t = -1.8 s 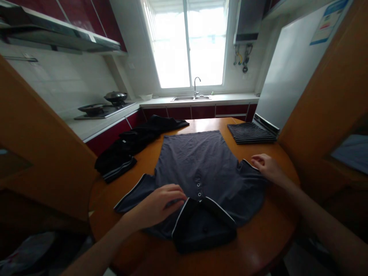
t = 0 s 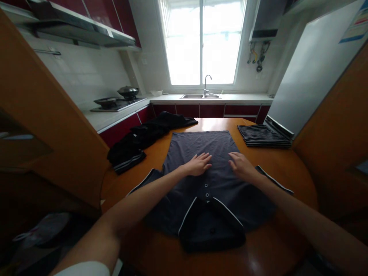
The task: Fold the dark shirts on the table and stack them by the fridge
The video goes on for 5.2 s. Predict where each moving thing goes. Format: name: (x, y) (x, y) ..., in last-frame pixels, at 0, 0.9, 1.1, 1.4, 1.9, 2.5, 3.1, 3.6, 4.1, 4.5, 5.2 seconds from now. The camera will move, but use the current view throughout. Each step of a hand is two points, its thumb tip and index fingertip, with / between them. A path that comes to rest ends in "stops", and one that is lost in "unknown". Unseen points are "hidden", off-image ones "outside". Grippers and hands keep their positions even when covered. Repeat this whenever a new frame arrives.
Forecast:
left hand: (210, 165)/(212, 157) (190, 136)/(189, 133) (198, 138)/(197, 133) (192, 138)/(190, 134) (198, 143)/(197, 138) (187, 167)/(189, 157) (144, 192)/(134, 196) (137, 177)/(134, 174) (172, 203)/(178, 187) (175, 208)/(176, 186) (161, 174)/(159, 173)
right hand: (230, 162)/(227, 155) (214, 136)/(216, 133) (212, 136)/(213, 131) (212, 137)/(214, 133) (207, 142)/(209, 137) (201, 159)/(200, 152) (161, 221)/(157, 198) (152, 254)/(151, 220) (157, 230)/(158, 236) (167, 179)/(163, 172) (176, 167)/(173, 160)

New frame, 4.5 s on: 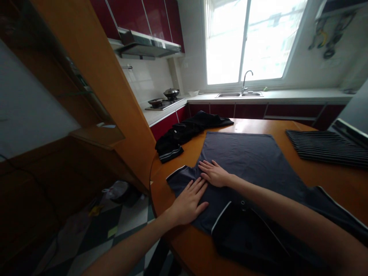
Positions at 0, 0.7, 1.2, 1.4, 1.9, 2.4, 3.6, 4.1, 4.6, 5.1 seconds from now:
left hand: (209, 204)/(210, 184) (196, 168)/(194, 166) (196, 165)/(196, 162) (210, 171)/(209, 161) (211, 173)/(206, 162) (209, 174)/(206, 162) (225, 143)/(222, 138) (241, 143)/(240, 138) (232, 139)/(230, 135) (242, 148)/(241, 140)
right hand: (202, 175)/(198, 166) (210, 164)/(207, 157) (209, 167)/(206, 159) (213, 164)/(209, 157) (211, 152)/(209, 145) (211, 144)/(207, 139) (232, 147)/(230, 141) (242, 142)/(241, 136) (247, 140)/(248, 135) (248, 143)/(249, 137)

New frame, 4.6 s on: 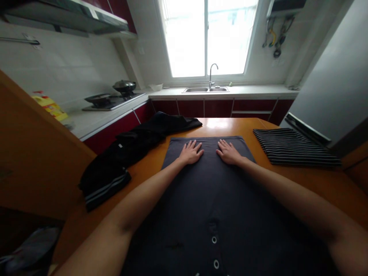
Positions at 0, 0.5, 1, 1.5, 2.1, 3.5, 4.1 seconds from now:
dark blue polo shirt with white trim: (210, 194) (210, 194) (210, 194) (210, 194) (208, 190) (217, 217) (217, 217)
left hand: (202, 150)/(199, 143) (214, 161)/(212, 150) (213, 160)/(211, 150) unknown
right hand: (218, 149)/(219, 141) (220, 152)/(220, 144) (224, 214)/(222, 188) (267, 275)/(255, 232) (355, 255)/(340, 241) outside/(251, 251) (227, 223)/(223, 199)

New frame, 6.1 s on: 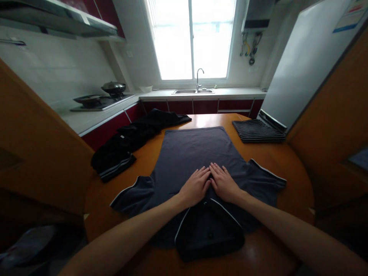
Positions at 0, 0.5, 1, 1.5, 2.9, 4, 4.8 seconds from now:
left hand: (209, 182)/(214, 171) (204, 173)/(209, 167) (209, 198)/(210, 178) (211, 190)/(212, 173) (197, 181)/(197, 182) (236, 183)/(237, 172) (234, 177)/(237, 170)
right hand: (212, 179)/(208, 167) (217, 173)/(215, 162) (214, 178)/(212, 166) (225, 166)/(222, 159) (276, 173)/(278, 172) (238, 158)/(238, 157) (240, 157)/(241, 159)

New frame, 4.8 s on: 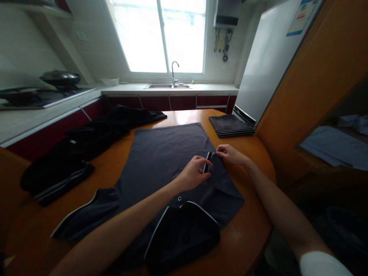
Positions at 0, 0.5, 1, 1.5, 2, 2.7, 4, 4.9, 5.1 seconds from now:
left hand: (210, 175)/(212, 167) (204, 182)/(209, 172) (228, 221)/(233, 210) (239, 215)/(237, 213) (242, 215)/(240, 215) (224, 181)/(223, 165) (213, 171)/(216, 160) stops
right hand: (215, 154)/(217, 156) (212, 157)/(213, 158) (220, 155)/(221, 157) (220, 156)/(221, 158) (220, 160)/(222, 161) (221, 157)/(220, 159) (214, 182)/(214, 165) (233, 177)/(226, 165) (219, 174)/(215, 161)

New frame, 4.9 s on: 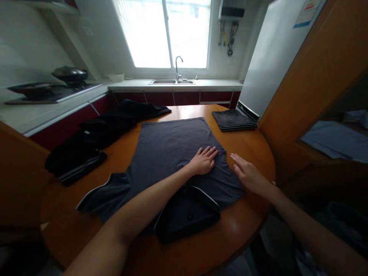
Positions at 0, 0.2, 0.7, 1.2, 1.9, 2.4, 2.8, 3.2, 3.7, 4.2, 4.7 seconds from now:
right hand: (233, 167)/(227, 156) (220, 164)/(217, 152) (231, 151)/(230, 144) (227, 150)/(228, 143) (222, 155)/(224, 147) (215, 167)/(214, 155) (224, 182)/(219, 168) (223, 168)/(219, 158) (223, 157)/(220, 148) (235, 195)/(225, 179) (206, 159)/(201, 147)

